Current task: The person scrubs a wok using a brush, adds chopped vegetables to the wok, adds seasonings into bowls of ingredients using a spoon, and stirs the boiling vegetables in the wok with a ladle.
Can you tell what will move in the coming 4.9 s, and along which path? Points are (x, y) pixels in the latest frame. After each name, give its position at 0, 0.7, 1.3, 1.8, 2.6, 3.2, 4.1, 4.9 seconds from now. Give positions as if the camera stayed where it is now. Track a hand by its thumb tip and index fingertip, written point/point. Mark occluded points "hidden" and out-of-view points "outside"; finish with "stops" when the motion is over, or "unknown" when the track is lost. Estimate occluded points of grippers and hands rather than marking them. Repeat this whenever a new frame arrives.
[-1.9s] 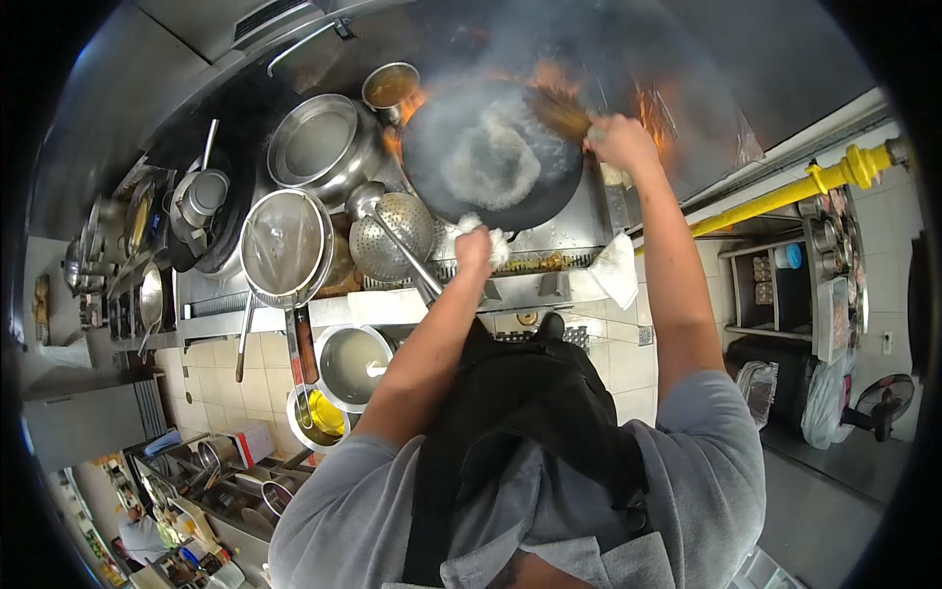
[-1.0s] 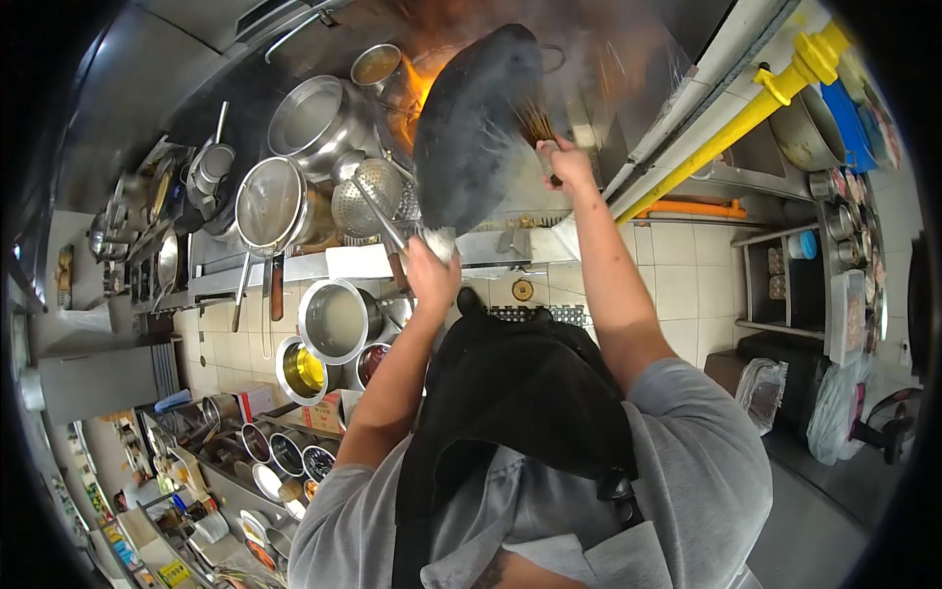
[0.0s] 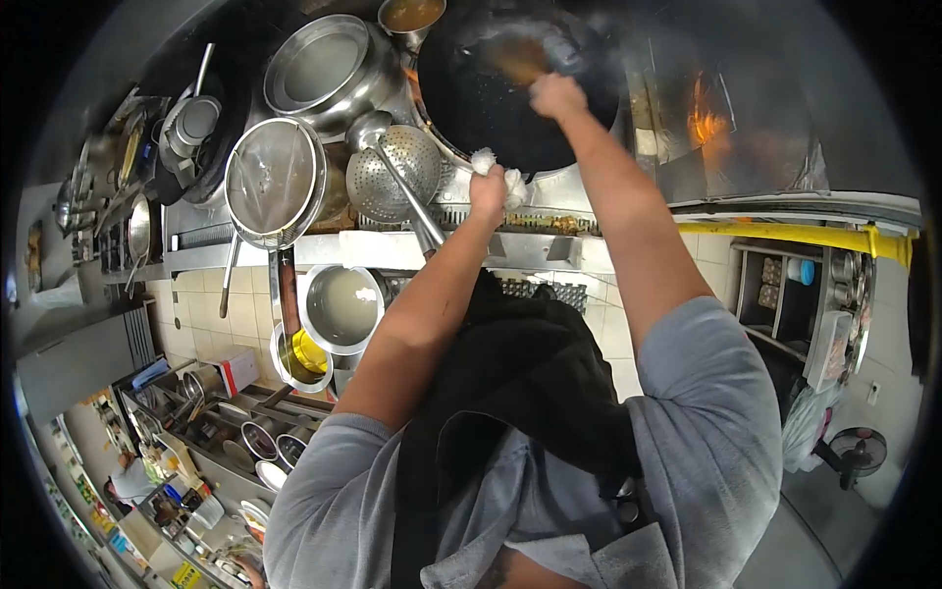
bamboo wok brush: (524, 68) (456, 98) (454, 91) (523, 137) (591, 31) (686, 95) (627, 228) (627, 228)
crumpled white cloth: (500, 177) (503, 184) (502, 183) (508, 184) (506, 186) (498, 313) (531, 494) (544, 527)
long steel ladle: (399, 180) (399, 180) (399, 180) (399, 180) (399, 180) (399, 180) hidden (463, 263)
left hand: (497, 169)/(500, 168) (507, 172)/(507, 184) (508, 172)/(496, 169) (507, 169)/(495, 170) (504, 171)/(485, 178) (502, 309)/(501, 301) (531, 498)/(523, 490) (540, 536)/(538, 531)
right hand: (538, 92)/(545, 84) (489, 131)/(484, 110) (492, 116)/(491, 96) (572, 128)/(567, 116) (593, 64)/(606, 68) (686, 138)/(699, 108) (427, 261)/(442, 259) (548, 405)/(567, 405)

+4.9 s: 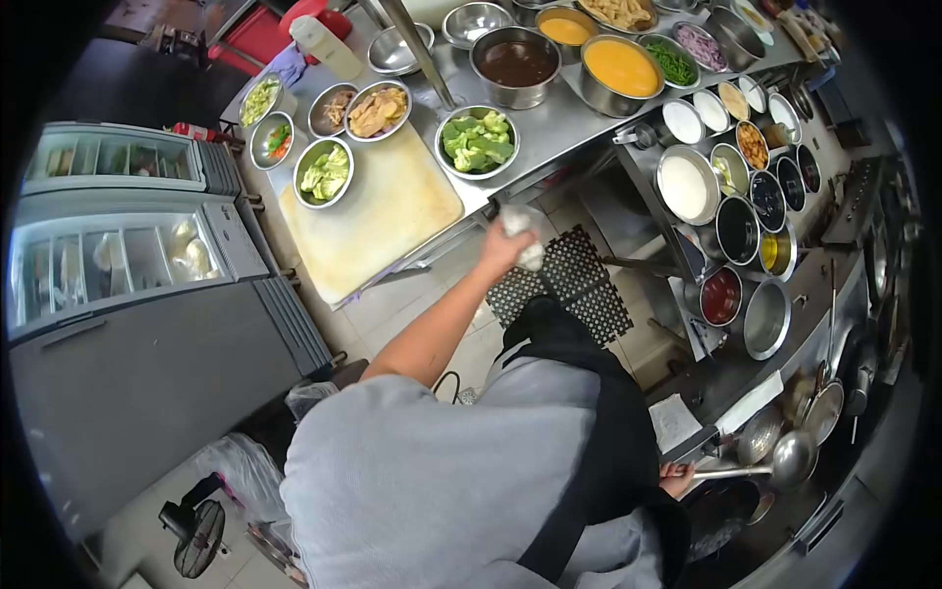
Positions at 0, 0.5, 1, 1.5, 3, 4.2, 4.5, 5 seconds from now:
crumpled white cloth: (521, 237) (413, 203) stops
long steel ladle: (748, 470) (776, 321) (759, 267) (765, 272) (689, 530) (726, 416) (759, 293) (760, 262)
left hand: (531, 234)/(524, 225) (418, 192)/(381, 210) (456, 375)/(453, 369) (519, 343)/(515, 339) (579, 298)/(570, 300) (526, 351)/(523, 347) (453, 400)/(451, 395) (442, 443)/(439, 438)
right hand: (700, 461)/(685, 468) (766, 359)/(755, 365) (767, 286)/(756, 293) (779, 296)/(772, 303) (687, 540)/(679, 538) (725, 479)/(719, 473) (762, 345)/(754, 346) (768, 291)/(758, 295)

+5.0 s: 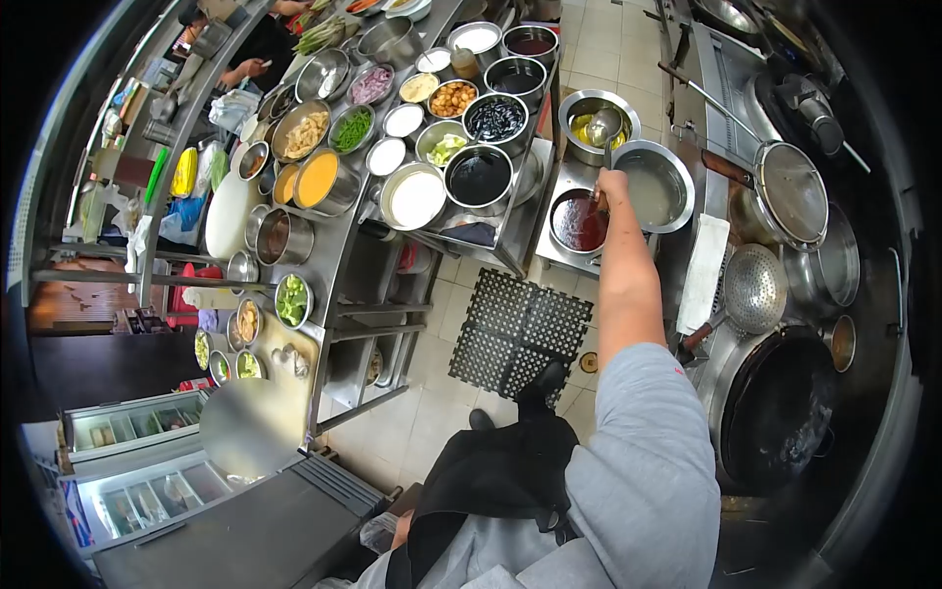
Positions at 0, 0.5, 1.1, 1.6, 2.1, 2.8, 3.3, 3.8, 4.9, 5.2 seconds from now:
black wok: (777, 408) (777, 408) (777, 408) (777, 408) (777, 408) (777, 408) (777, 408) (780, 412) (797, 386) (839, 349)
crumpled white cloth: (290, 359) (290, 359) (290, 359) (290, 359) (290, 359) (298, 353) (464, 320) (717, 373) (738, 392) (786, 385)
long steel ladle: (606, 150) (624, 145) (793, 212) (791, 462) (770, 463) (776, 430) (766, 444) (766, 481) (808, 491) (886, 414)
left hand: (417, 509)/(419, 506) (408, 485)/(413, 481) (417, 422)/(421, 421) (444, 376)/(446, 377) (433, 397)/(430, 402) (295, 344)/(294, 352) (475, 327)/(479, 318) (735, 379)/(731, 385) (758, 383)/(758, 388) (806, 361)/(810, 373)
right hand: (600, 169)/(595, 184) (618, 159)/(611, 173) (793, 258)/(772, 246) (763, 469)/(753, 475) (741, 467)/(734, 482) (744, 448)/(740, 446) (733, 451)/(725, 456) (727, 484)/(724, 488) (739, 546)/(748, 549) (852, 510)/(867, 498)

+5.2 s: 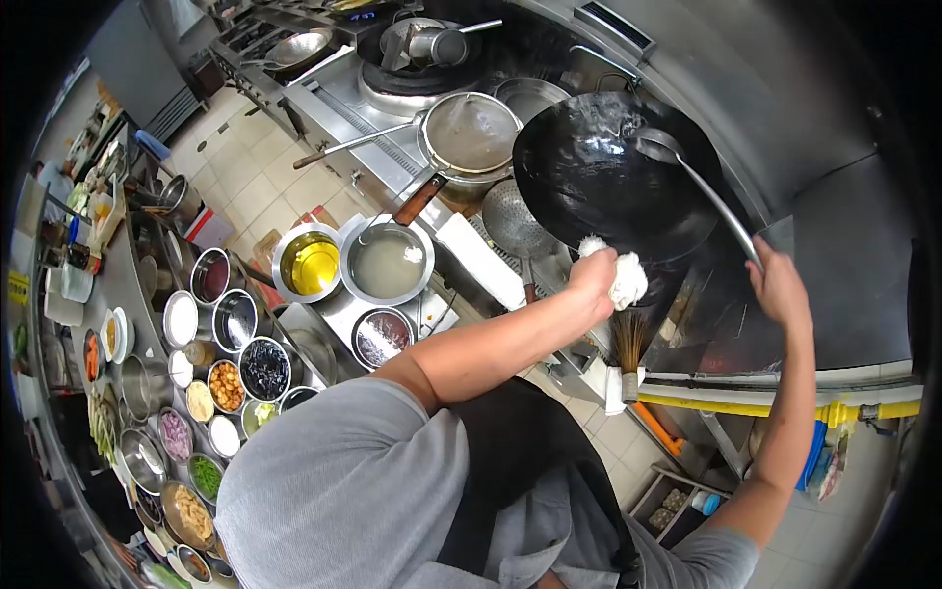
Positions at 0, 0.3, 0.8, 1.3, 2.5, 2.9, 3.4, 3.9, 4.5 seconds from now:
black wok: (618, 177) (604, 139) (589, 116) (615, 189) (641, 236) (641, 236) (641, 236) (630, 229) (637, 239)
crumpled white cloth: (618, 274) (623, 233) (606, 184) (591, 273) (551, 322) (486, 339) (585, 307) (605, 302) (461, 313)
long steel ladle: (706, 191) (676, 113) (640, 69) (693, 199) (564, 129) (592, 140) (649, 257) (676, 280) (560, 136)
left hand: (613, 252)/(624, 252) (612, 209)/(627, 205) (599, 166)/(610, 165) (595, 255)/(601, 257) (566, 311)/(562, 307) (496, 336)/(493, 326) (597, 285)/(596, 293) (615, 292)/(613, 292) (479, 306)/(478, 306)
right hand: (756, 265)/(758, 241) (753, 161)/(741, 136) (720, 89)/(710, 74) (726, 262)/(733, 248) (557, 129)/(557, 138) (595, 155)/(584, 161) (657, 273)/(647, 277) (659, 314)/(661, 315) (556, 172)/(558, 181)

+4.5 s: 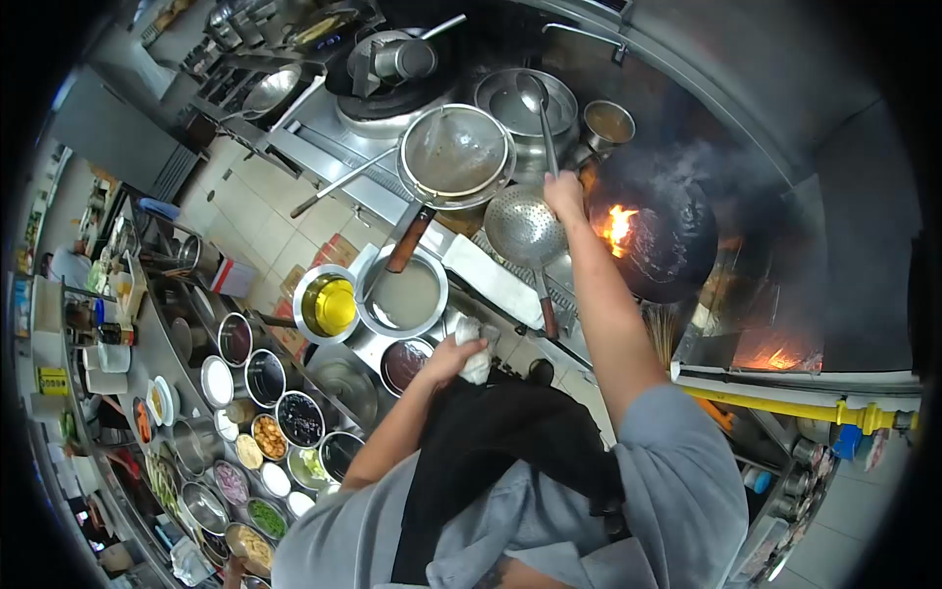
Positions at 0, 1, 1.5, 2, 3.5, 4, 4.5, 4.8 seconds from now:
crumpled white cloth: (471, 349) (490, 338) (484, 354) (465, 428) (462, 424) (452, 438) (450, 457) (453, 471)
long steel ladle: (546, 135) (654, 241) (657, 198) (531, 126) (539, 129) (595, 145) (672, 272) (628, 271)
left hand: (485, 343)/(487, 340) (500, 338)/(503, 333) (498, 364)/(496, 345) (478, 426)/(469, 414) (471, 425)/(462, 411) (461, 442)/(454, 427) (456, 465)/(454, 448) (459, 481)/(447, 461)
right hand: (549, 177)/(554, 186) (667, 271)/(648, 275) (648, 257)/(653, 258) (536, 141)/(541, 143) (533, 154)/(536, 160) (609, 166)/(595, 171) (672, 296)/(669, 309) (611, 311)/(625, 300)

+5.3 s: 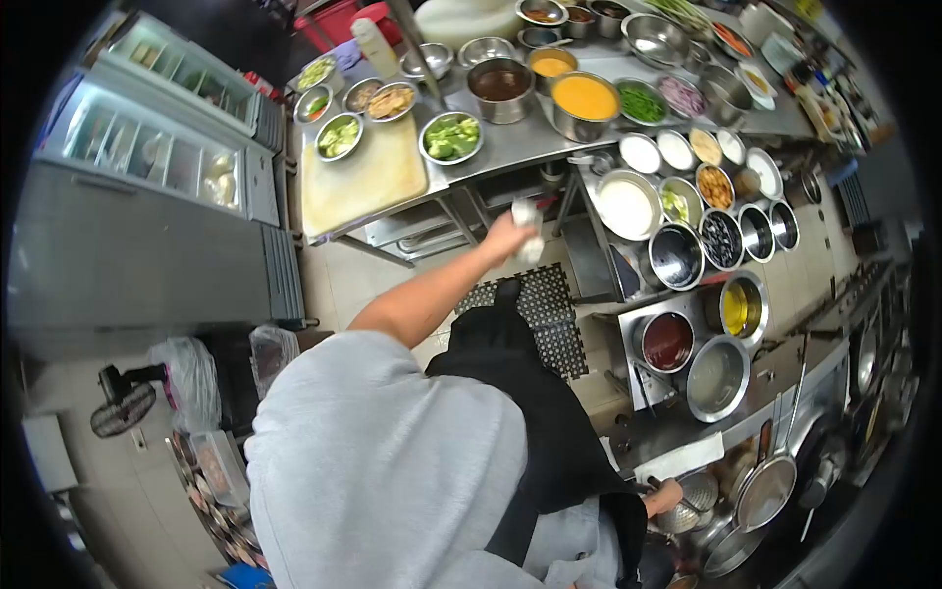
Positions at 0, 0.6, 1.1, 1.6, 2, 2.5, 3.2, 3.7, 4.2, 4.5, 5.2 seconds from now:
crumpled white cloth: (527, 230) (526, 135) stops
steel bowl for broccoli: (450, 138) (450, 138) (447, 130) (538, 254) outside outside (588, 357) (474, 37) (441, 37) (462, 39) (488, 54)
steel bowl for pale green vegetable chunks: (339, 137) (339, 137) (336, 144) (454, 224) (647, 548) outside (591, 355) (477, 35) (443, 34) (464, 37) (490, 52)
left hand: (537, 231)/(536, 219) (448, 170)/(453, 178) (328, 160)/(330, 164) (426, 230)/(435, 219) (654, 528)/(658, 523) outside (583, 326)/(596, 319) (466, 46)/(469, 49) (453, 43)/(454, 46) (459, 35)/(461, 40) (476, 54)/(470, 59)
right hand: (669, 482)/(665, 488) (548, 289)/(552, 289) (464, 146)/(465, 149) (553, 280)/(553, 281) outside outside (576, 428)/(579, 411) (462, 253)/(468, 254) (495, 336)/(496, 343) (503, 329)/(505, 336) (506, 344)/(507, 351)

